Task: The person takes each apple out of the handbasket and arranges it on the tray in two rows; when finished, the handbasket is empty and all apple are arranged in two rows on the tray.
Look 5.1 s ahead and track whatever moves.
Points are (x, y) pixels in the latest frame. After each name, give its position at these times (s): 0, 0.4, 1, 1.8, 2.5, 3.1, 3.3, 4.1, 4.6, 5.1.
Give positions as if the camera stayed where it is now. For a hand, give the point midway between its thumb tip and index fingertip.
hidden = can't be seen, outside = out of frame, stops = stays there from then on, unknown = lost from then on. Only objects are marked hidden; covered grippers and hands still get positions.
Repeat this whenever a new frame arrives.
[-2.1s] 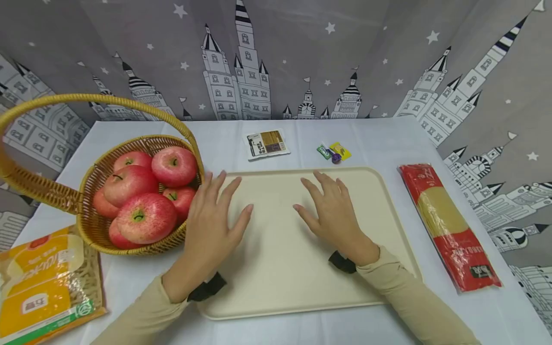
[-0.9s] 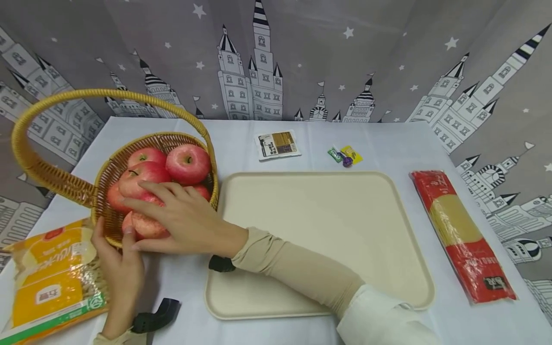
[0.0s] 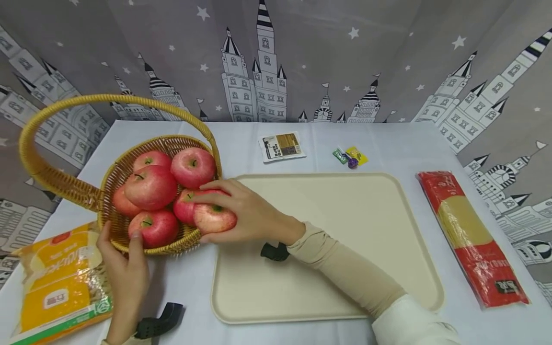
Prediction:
red apple: (215, 213) (246, 188) stops
red apple: (151, 187) (151, 187) (151, 187) (151, 187) (146, 190) (184, 190) (237, 181) (292, 189) stops
right hand: (190, 220) (224, 190) (216, 189) (138, 185) (129, 194) (171, 196) (223, 188) (279, 196) (280, 191) (206, 189)

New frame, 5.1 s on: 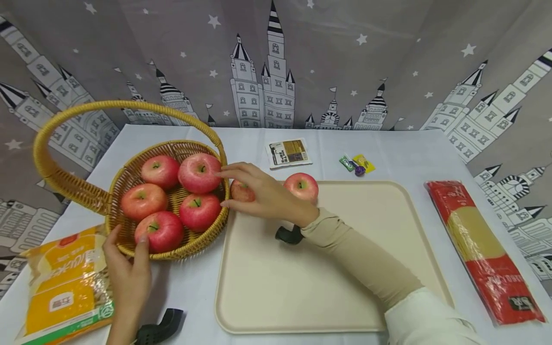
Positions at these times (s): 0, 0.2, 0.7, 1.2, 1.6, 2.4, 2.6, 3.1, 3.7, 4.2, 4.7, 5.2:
red apple: (200, 173) (200, 173) (195, 174) (192, 177) (195, 188) (336, 178) (345, 187) (347, 190) stops
red apple: (200, 212) (200, 212) (200, 212) (200, 212) (200, 212) (200, 212) (200, 212) (200, 212) (200, 212) (200, 212) (192, 215) (220, 205)
right hand: (213, 191) (185, 192) (164, 180) (170, 185) (173, 195) (312, 179) (322, 187) (323, 187) (241, 191) (175, 205) (172, 214) (199, 209)

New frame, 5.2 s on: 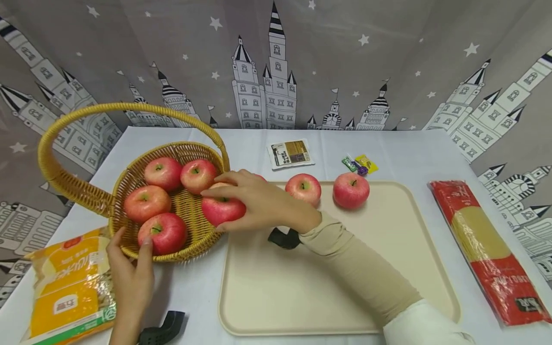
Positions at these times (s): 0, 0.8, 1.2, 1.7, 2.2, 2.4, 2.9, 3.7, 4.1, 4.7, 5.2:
red apple: (223, 205) (389, 178) (401, 192) stops
red apple: (162, 234) (162, 234) (162, 234) (162, 234) (162, 234) (162, 234) (162, 234) (173, 222) (199, 222) (242, 281) (242, 293)
right hand: (202, 210) (365, 176) (380, 188) (374, 180) (269, 189) (212, 204) (146, 222) (154, 225) (186, 218) (226, 285) (228, 297)

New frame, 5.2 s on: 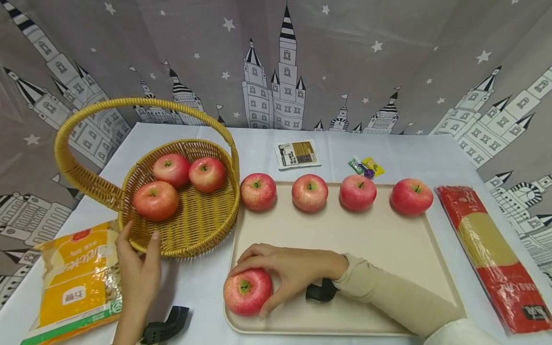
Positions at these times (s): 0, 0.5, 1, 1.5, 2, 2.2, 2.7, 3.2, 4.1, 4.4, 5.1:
red apple: (208, 174) (208, 174) (208, 174) (202, 184) (195, 203) (194, 205) (209, 205) (293, 241) (321, 289) stops
right hand: (236, 294) (203, 206) (166, 158) (177, 177) (182, 203) (179, 206) (194, 205) (280, 246) (310, 296) (314, 260) (211, 175)

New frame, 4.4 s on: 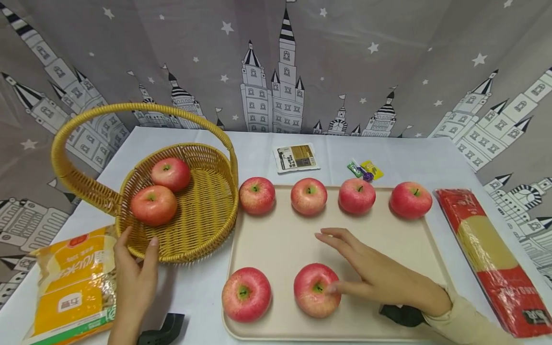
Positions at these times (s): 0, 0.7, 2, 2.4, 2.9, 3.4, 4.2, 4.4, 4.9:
orange-red apple: (154, 205) (154, 205) (158, 230) (175, 217) (208, 211) (303, 217) (389, 267) (382, 276) (381, 282)
right hand: (310, 261) (208, 176) (136, 219) (147, 210) (183, 210) (281, 217) (371, 260) (364, 271) (360, 281)

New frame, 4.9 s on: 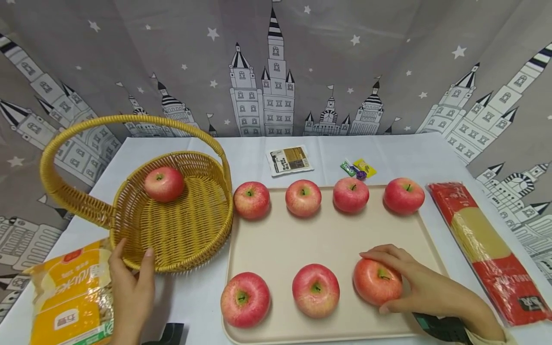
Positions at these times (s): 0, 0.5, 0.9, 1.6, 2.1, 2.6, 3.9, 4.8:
red apple: (164, 184) (164, 184) (164, 184) (163, 184) (159, 183) (145, 214) (166, 234) (328, 212)
right hand: (358, 280) (358, 247) (299, 215) (150, 182) (142, 177) (131, 210) (140, 238) (312, 214)

